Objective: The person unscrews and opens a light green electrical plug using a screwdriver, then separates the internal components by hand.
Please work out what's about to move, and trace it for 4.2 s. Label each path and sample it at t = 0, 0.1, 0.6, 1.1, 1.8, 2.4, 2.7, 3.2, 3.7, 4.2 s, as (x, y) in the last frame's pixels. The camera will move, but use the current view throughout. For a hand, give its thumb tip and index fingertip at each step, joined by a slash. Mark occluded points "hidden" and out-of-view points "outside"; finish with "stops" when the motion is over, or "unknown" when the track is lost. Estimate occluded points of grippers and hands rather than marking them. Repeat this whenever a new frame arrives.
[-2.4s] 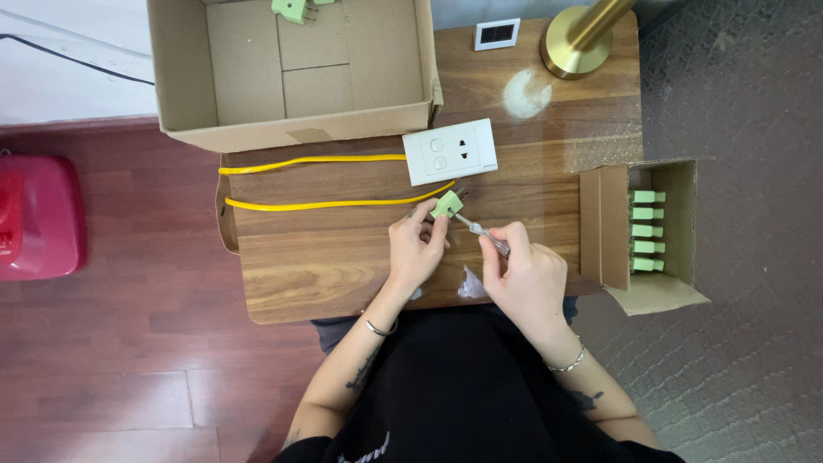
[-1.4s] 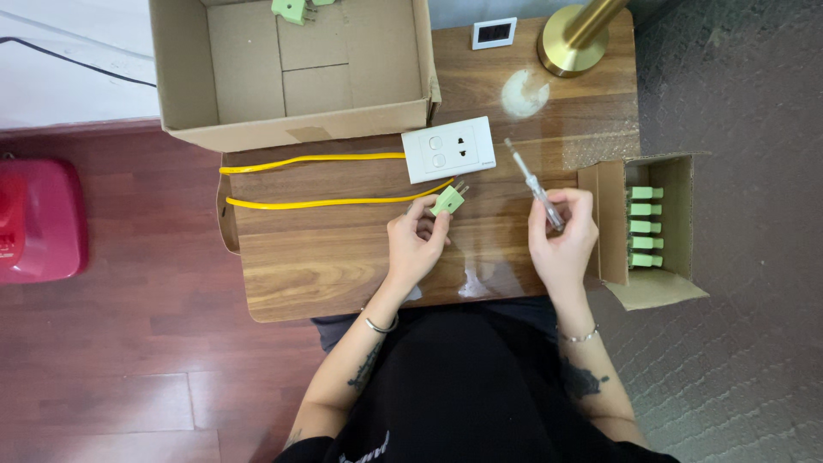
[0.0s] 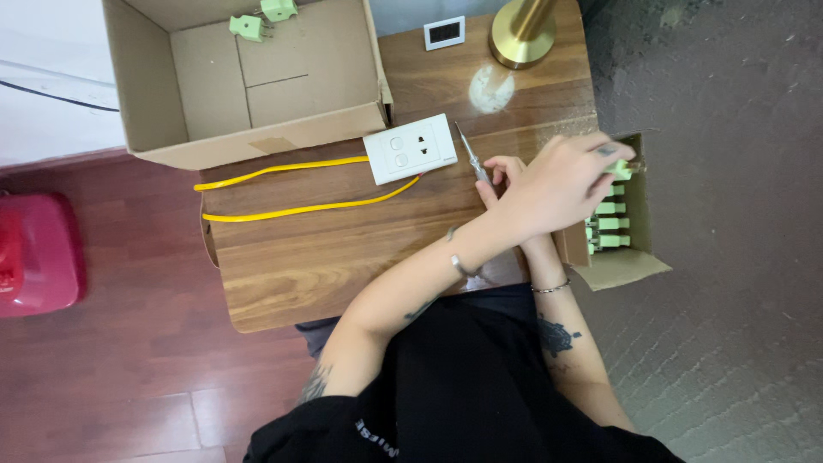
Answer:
clear-handled screwdriver: (475, 161) (475, 162) (475, 161) (474, 158) (470, 149) (467, 151) (468, 153) (479, 156) (491, 154) (484, 158)
light green plug body: (246, 26) (246, 26) (246, 26) (246, 26) (246, 26) (246, 26) (246, 26) (246, 26) (246, 26) (268, 24)
left hand: (607, 171)/(631, 157) (608, 178)/(628, 164) (600, 175)/(606, 177) (497, 188)/(494, 183) (322, 335)/(315, 322) (330, 301)/(329, 296) (320, 291)/(319, 288) (305, 294)/(303, 295) (169, 250)/(170, 251) (261, 34)/(272, 23)
right hand: (481, 182)/(490, 168) (480, 180)/(489, 163) (478, 181)/(486, 168) (482, 182)/(489, 166) (478, 168)/(479, 160) (474, 171)/(474, 160) (474, 172)/(475, 161) (485, 176)/(485, 165) (493, 174)/(497, 165) (491, 177)/(492, 170)

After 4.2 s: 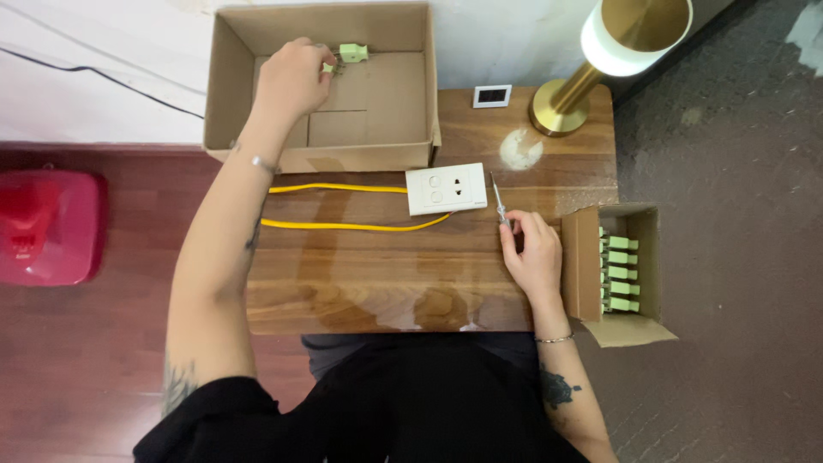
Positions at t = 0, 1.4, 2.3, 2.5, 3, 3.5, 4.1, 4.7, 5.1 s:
clear-handled screwdriver: (500, 208) (494, 209) (505, 216) (517, 223) (479, 238) (464, 235) (461, 236) (452, 253) (460, 244)
light green plug body: (329, 67) (443, 260) (447, 246) stops
left hand: (321, 74)/(331, 66) (444, 274)/(440, 253) (448, 259)/(442, 239) stops
right hand: (504, 226)/(506, 220) (498, 228)/(501, 220) (504, 227)/(515, 228) (513, 226)/(526, 226) (463, 238)/(476, 235) (451, 236)/(457, 227) (445, 235)/(450, 231) (454, 249)/(432, 231) (451, 245)/(454, 238)

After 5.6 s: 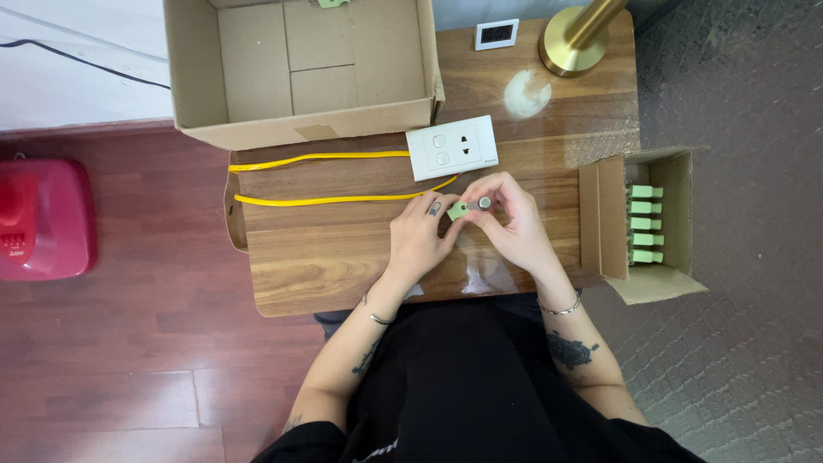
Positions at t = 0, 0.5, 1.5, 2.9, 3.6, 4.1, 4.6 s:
right hand: (462, 211)/(473, 197) (461, 216)/(470, 192) (476, 201)/(462, 190) (479, 200)/(463, 188) (463, 212)/(466, 201) (454, 225)/(470, 204) (467, 201)/(470, 187)

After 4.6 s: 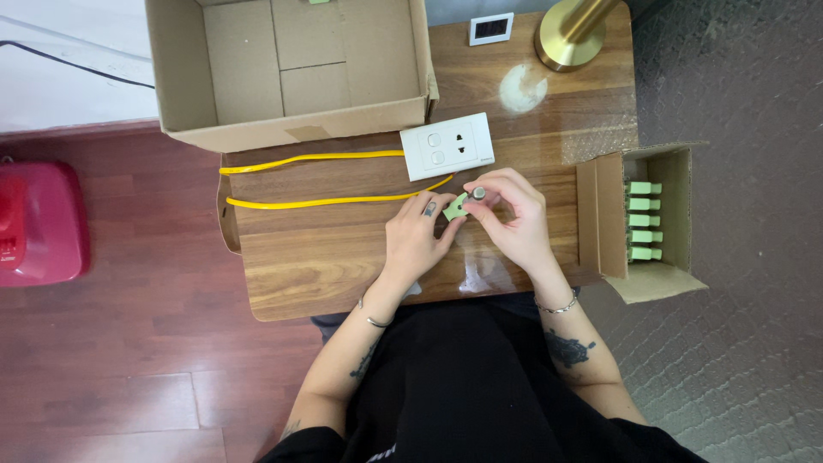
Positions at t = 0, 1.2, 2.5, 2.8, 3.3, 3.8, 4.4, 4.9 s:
clear-handled screwdriver: (475, 195) (530, 157) (521, 159) stops
light green plug cover: hidden hidden hidden hidden (472, 199) (471, 199) (488, 190) (488, 191)
left hand: (460, 220)/(454, 201) (462, 219)/(454, 202) (454, 236)/(456, 214) stops
right hand: (463, 202)/(466, 188) (531, 172)/(538, 172) (464, 231)/(467, 210) (463, 231)/(465, 213) (476, 211)/(482, 191) (483, 202)/(479, 201) (496, 200)/(492, 197) (481, 215)/(481, 216)

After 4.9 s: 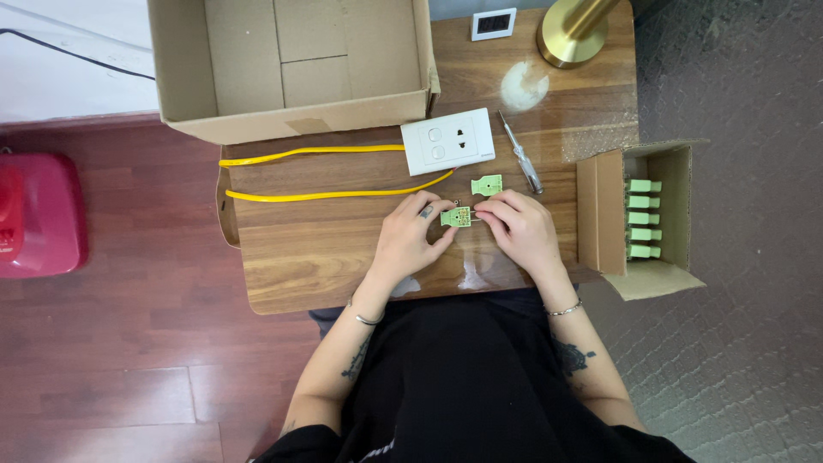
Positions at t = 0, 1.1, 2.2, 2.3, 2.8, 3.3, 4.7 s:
brass plug prong: (472, 212) (480, 198) stops
yellow cable: (341, 193) (341, 193) (341, 193) (341, 193) (341, 193) (341, 204) (338, 216)
left hand: (451, 230)/(452, 209) (451, 229)/(451, 209) (451, 229)/(452, 209) (450, 230)/(452, 210) (456, 230)/(452, 202) (425, 202)/(437, 189) (431, 224)/(437, 222)
right hand: (479, 210)/(479, 211) (492, 202)/(490, 203) (486, 209)/(484, 209) (486, 209)/(484, 208) (472, 217)/(474, 207) (466, 225)/(468, 205) (466, 224)/(470, 204)

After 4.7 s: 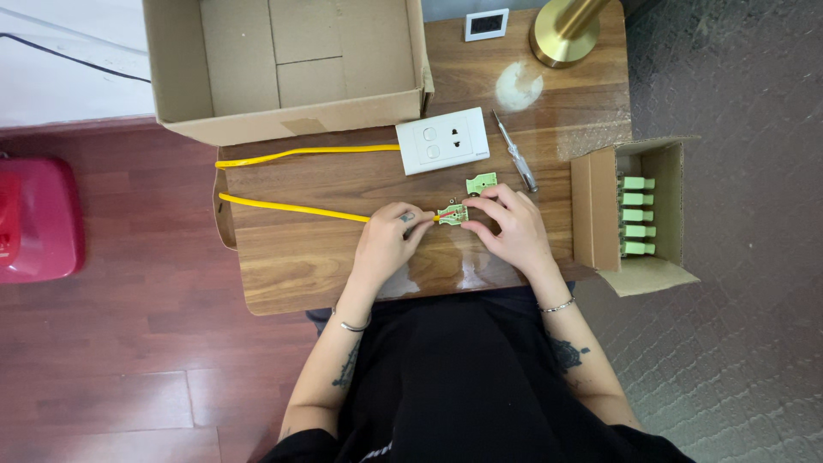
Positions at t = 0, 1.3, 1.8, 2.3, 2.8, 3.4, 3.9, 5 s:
right hand: (462, 222)/(465, 202) (480, 214)/(470, 220) (473, 213)/(471, 213) (493, 198)/(496, 196) (484, 202)/(485, 204) (468, 209)/(469, 210) (466, 212)/(465, 212) (485, 193)/(480, 180)

